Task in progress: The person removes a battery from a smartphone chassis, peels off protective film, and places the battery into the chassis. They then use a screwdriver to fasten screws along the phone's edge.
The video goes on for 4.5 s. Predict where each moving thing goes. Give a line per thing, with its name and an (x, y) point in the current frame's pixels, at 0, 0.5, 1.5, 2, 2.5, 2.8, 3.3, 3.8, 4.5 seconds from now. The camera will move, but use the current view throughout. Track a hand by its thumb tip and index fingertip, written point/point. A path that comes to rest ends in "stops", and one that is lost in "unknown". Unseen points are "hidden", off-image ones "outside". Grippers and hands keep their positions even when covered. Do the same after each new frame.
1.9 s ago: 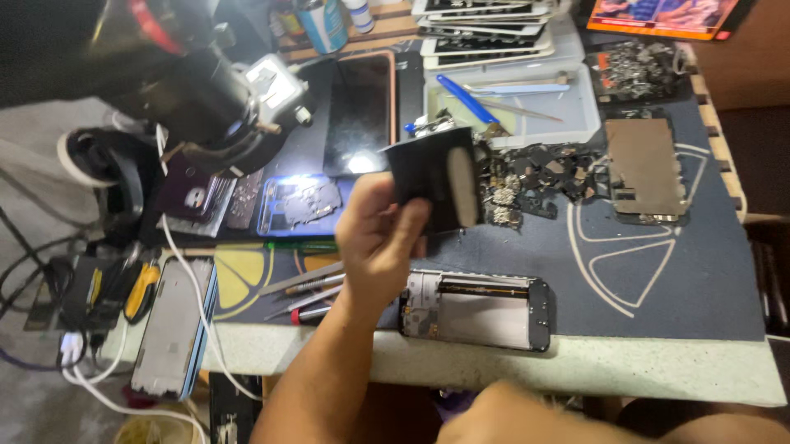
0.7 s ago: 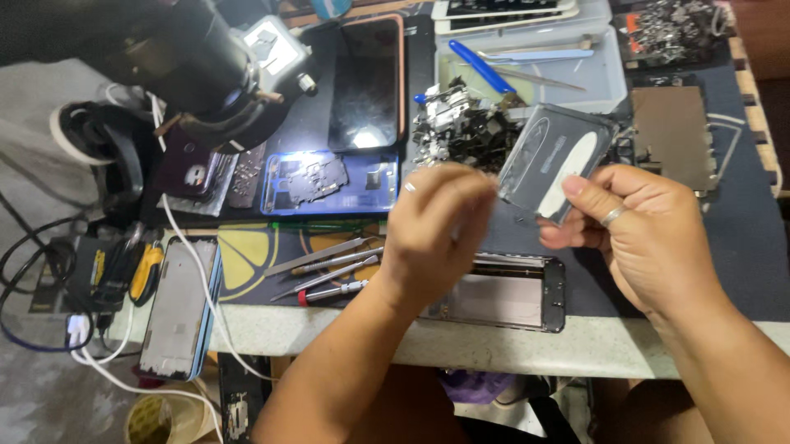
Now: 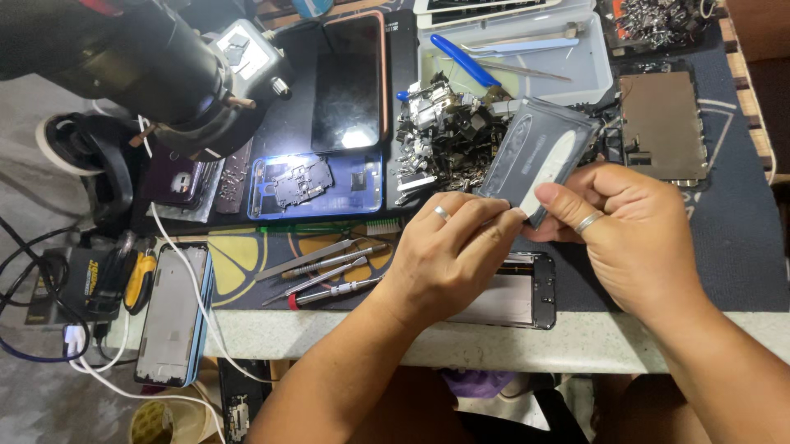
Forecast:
left hand: (508, 234)/(517, 210) (507, 231)/(512, 208) (507, 225)/(504, 213) (512, 228)/(513, 212) (504, 227)/(505, 214) (493, 222)/(492, 212) (484, 210)/(476, 197) (500, 210)/(494, 198) (512, 228)/(505, 211)
right hand: (547, 191)/(548, 207) (533, 202)/(540, 219) (541, 198)/(544, 217) (536, 204)/(539, 217) (533, 208)/(539, 215) (541, 201)/(582, 160) (532, 213)/(514, 196) (525, 210)/(526, 207) (517, 213)/(522, 208)

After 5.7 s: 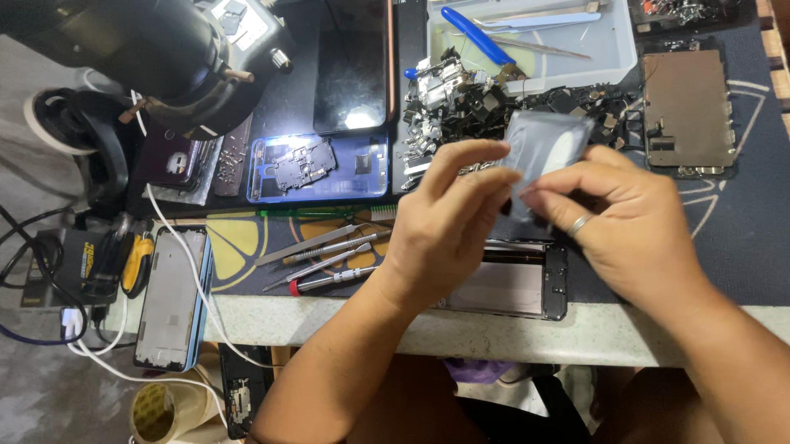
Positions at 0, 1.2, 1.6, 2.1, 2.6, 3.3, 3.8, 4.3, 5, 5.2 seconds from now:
black phone battery: (539, 166) (516, 169) (541, 136) (581, 93) (568, 110) (614, 83) (550, 129) (572, 117) (513, 173) (524, 168)
white adhesive strip: (555, 158) (535, 166) (559, 156) (571, 144) (568, 141) (562, 151) (547, 161) (569, 152) (521, 178) (530, 175)
left hand: (500, 189)/(507, 174) (508, 207)/(501, 194) (521, 229)/(516, 217) (505, 261)/(490, 255) (521, 212)/(513, 165) (430, 226)/(423, 222) (489, 205)/(485, 186) (493, 213)/(500, 209) (483, 208)/(486, 193) (481, 201)/(498, 177)
right hand: (536, 199)/(532, 188) (529, 237)/(511, 173) (550, 196)/(559, 103) (558, 155)/(599, 63) (546, 181)/(592, 86) (584, 150)/(639, 57) (533, 197)/(569, 99) (563, 178)/(596, 90) (505, 240)/(522, 147) (520, 235)/(530, 141)

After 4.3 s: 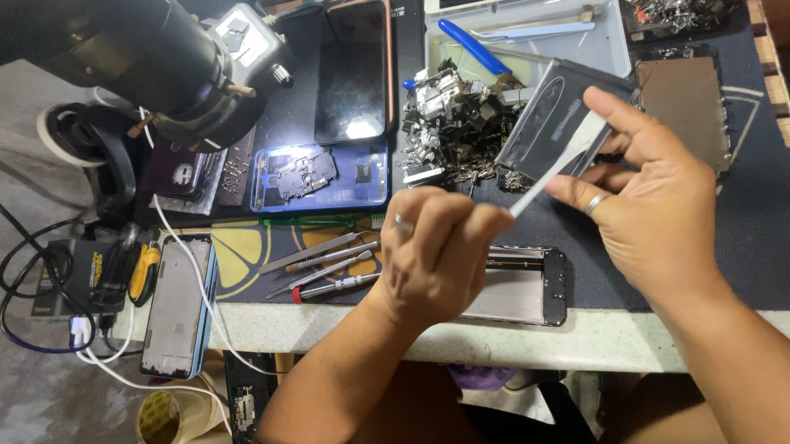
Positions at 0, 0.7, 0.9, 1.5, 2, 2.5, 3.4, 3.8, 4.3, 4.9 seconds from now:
black phone battery: (565, 126) (510, 181) (520, 176) (562, 145) (503, 180) (549, 161) (544, 164) (509, 200) (511, 207) (583, 144)
white adhesive strip: (562, 160) (516, 186) (525, 182) (580, 139) (524, 170) (577, 154) (568, 164) (527, 199) (531, 207) (614, 135)
left hand: (490, 219)/(496, 215) (480, 215)/(483, 201) (478, 207)/(494, 185) (500, 275)/(493, 278) (477, 201)/(480, 190) (486, 220)/(471, 205) (521, 284)/(547, 260) (506, 246)/(522, 205) (516, 251)/(520, 225) (503, 245)/(491, 232)
right hand: (558, 185)/(588, 100) (503, 246)/(518, 155) (518, 240)/(525, 150) (541, 197)/(566, 110) (505, 243)/(539, 130) (538, 220)/(603, 101) (529, 216)/(583, 114) (506, 258)/(538, 156) (517, 255)/(537, 166) (578, 181)/(625, 100)

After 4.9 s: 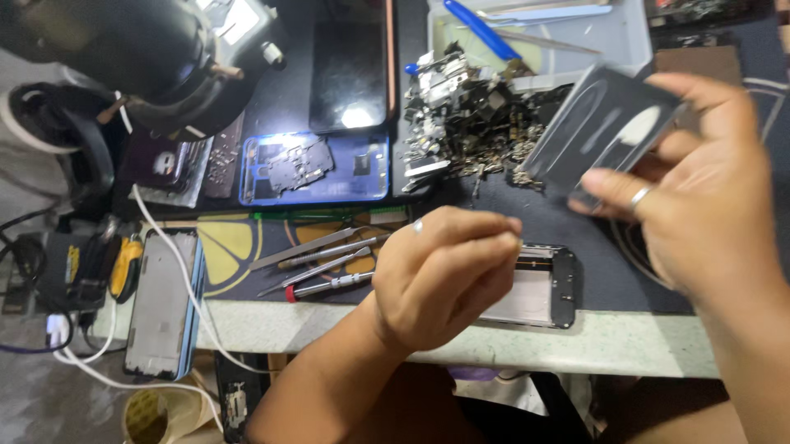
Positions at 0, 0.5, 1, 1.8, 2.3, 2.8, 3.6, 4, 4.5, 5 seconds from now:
black phone battery: (602, 136) (521, 198) (507, 208) (531, 196) (521, 207) (520, 210) (524, 204) (514, 214) (509, 223) (505, 223)
white adhesive strip: (638, 126) (542, 199) (529, 208) (556, 202) (549, 200) (547, 197) (549, 202) (542, 201) (540, 209) (548, 208)
left hand: (517, 249)/(506, 236) (522, 236)/(533, 207) (515, 249)/(524, 211) (529, 251)/(528, 241) (528, 236)/(513, 237) (510, 216)/(531, 194) (524, 238)/(534, 223) (528, 233)/(516, 236) (518, 219)/(519, 218) (523, 241)/(551, 197)
right hand: (595, 176)/(652, 88) (531, 255)/(551, 152) (519, 259)/(536, 163) (538, 234)/(548, 139) (527, 247)/(535, 150) (523, 249)/(536, 152) (535, 234)/(537, 143) (523, 254)/(526, 159) (520, 262)/(526, 167) (517, 260)/(523, 166)

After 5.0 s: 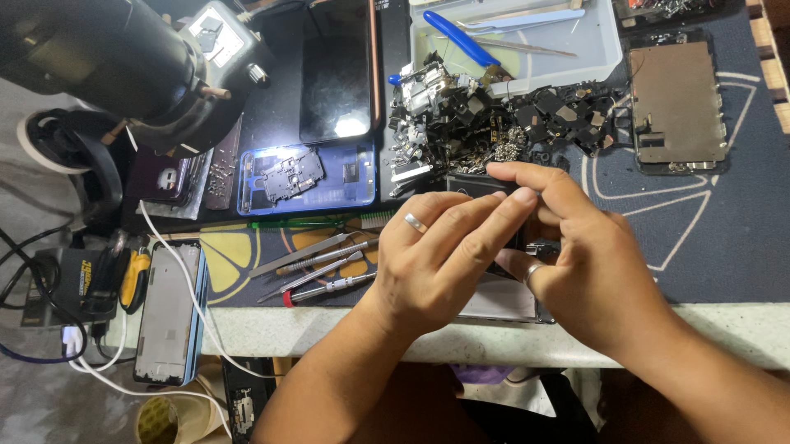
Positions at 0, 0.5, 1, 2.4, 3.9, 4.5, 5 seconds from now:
black phone battery: (488, 222) (505, 208) (486, 222) (525, 190) (524, 198) (474, 174) (448, 174)
white adhesive strip: (519, 205) (526, 204) (502, 210) hidden hidden hidden hidden
left hand: (497, 238)/(516, 195) (510, 280)/(514, 286) (487, 232)/(500, 221) (484, 248)/(462, 248) (497, 170)/(491, 198) (419, 138)/(451, 146) (401, 123)/(438, 129)
right hand: (501, 258)/(501, 167) (513, 238)/(515, 152) (493, 257)/(499, 173) (551, 174)/(548, 133) (527, 198)/(535, 165) (724, 303)/(769, 203) outside

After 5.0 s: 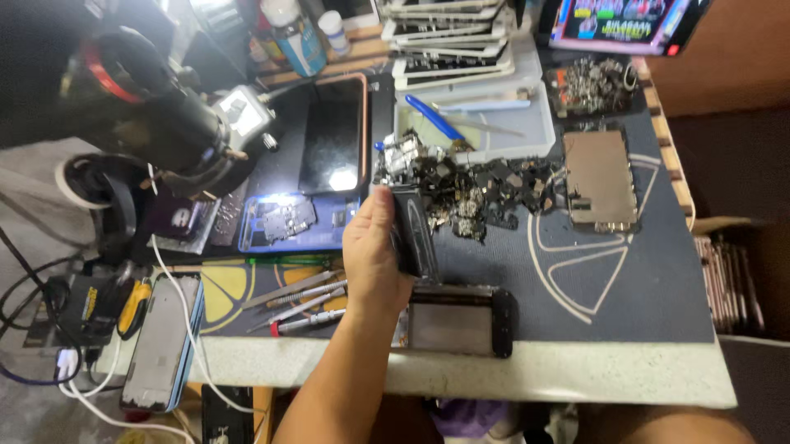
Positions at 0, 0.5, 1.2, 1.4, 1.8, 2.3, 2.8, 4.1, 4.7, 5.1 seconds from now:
black phone battery: (412, 234) (409, 230) (455, 239) (469, 245) (476, 261) (468, 260) (452, 216) (484, 238) (461, 267) (461, 267)
left hand: (376, 194)/(404, 200) (376, 204)/(392, 193) (431, 227)/(440, 221) (448, 240)/(444, 240) (447, 244)/(441, 253) (447, 231)/(441, 225) (442, 239)/(451, 227) (464, 242)/(470, 216) (448, 234)/(446, 230) (446, 234)/(445, 235)

